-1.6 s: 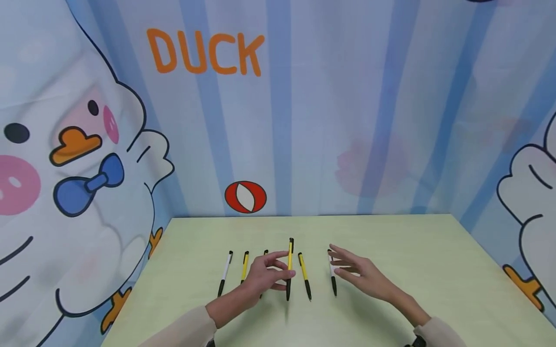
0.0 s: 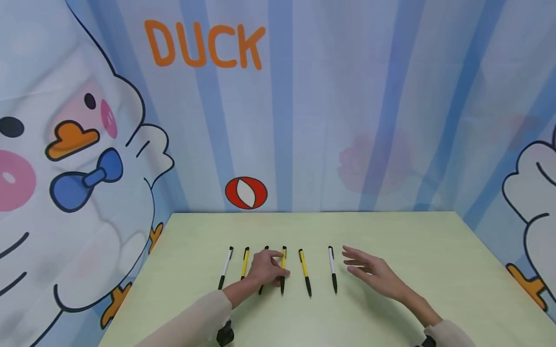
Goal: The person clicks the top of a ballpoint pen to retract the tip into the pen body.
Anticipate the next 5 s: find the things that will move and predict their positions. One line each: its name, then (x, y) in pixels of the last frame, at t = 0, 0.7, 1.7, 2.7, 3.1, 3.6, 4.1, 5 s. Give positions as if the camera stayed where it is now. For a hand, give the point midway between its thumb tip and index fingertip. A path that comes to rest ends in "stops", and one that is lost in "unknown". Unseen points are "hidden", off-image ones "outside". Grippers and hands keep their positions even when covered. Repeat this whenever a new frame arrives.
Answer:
yellow ballpoint pen: (306, 272) (306, 272) (309, 271) (305, 268) (296, 265) (297, 262) (297, 263) (308, 264)
left hand: (286, 258) (284, 253) (309, 255) (303, 253) (296, 250) (296, 246) (298, 247) (306, 246)
right hand: (339, 250) (342, 249) (341, 248) (341, 247) (342, 246) (336, 245) (327, 245) (308, 249)

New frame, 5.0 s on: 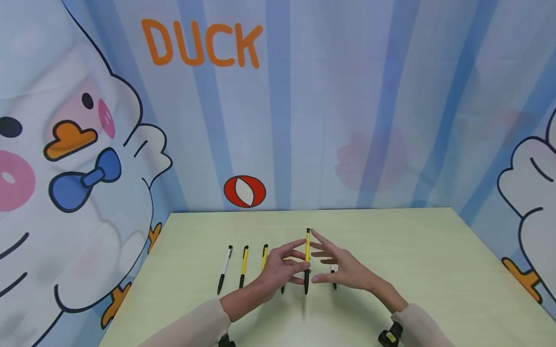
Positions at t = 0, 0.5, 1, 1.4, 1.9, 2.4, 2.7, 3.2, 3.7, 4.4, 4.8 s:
yellow ballpoint pen: (308, 261) (309, 257) (306, 249) (306, 253) (300, 254) (300, 257) (299, 257) (302, 256) (305, 257) (304, 264) (304, 265)
left hand: (306, 244) (307, 241) (304, 233) (304, 238) (298, 239) (298, 243) (298, 242) (301, 243) (304, 244) (304, 252) (308, 245)
right hand: (308, 246) (308, 242) (304, 236) (307, 237) (317, 242) (332, 246) (341, 247) (352, 248) (354, 249) (355, 249) (359, 247)

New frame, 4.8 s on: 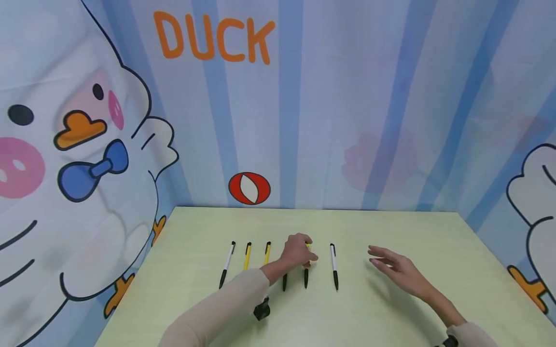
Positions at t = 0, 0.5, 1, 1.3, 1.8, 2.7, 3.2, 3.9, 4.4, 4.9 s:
white ballpoint pen: (334, 266) (336, 267) (334, 265) (329, 263) (323, 259) (297, 257) (299, 255) (305, 257) (310, 261) (311, 263)
left hand: (312, 244) (332, 256) (328, 254) (327, 249) (321, 246) (296, 240) (297, 238) (303, 238) (308, 243) (310, 243)
right hand: (363, 248) (367, 246) (366, 247) (364, 245) (360, 245) (341, 242) (336, 241) (319, 246) (310, 248) (308, 249)

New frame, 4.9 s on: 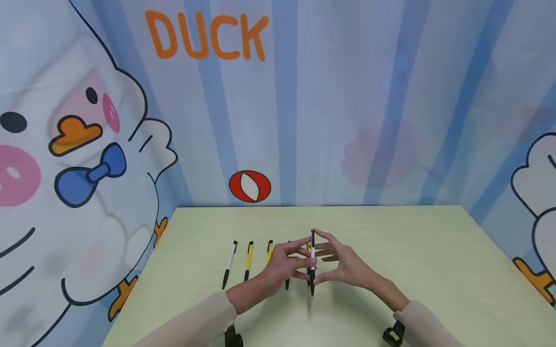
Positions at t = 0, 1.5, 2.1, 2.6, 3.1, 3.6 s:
white ballpoint pen: (313, 261) (303, 268) (297, 270) (300, 268) (313, 257) (330, 254)
left hand: (311, 241) (302, 249) (296, 252) (299, 249) (312, 241) (326, 239)
right hand: (309, 247) (332, 252) (347, 249) (357, 248) (362, 249) (367, 249)

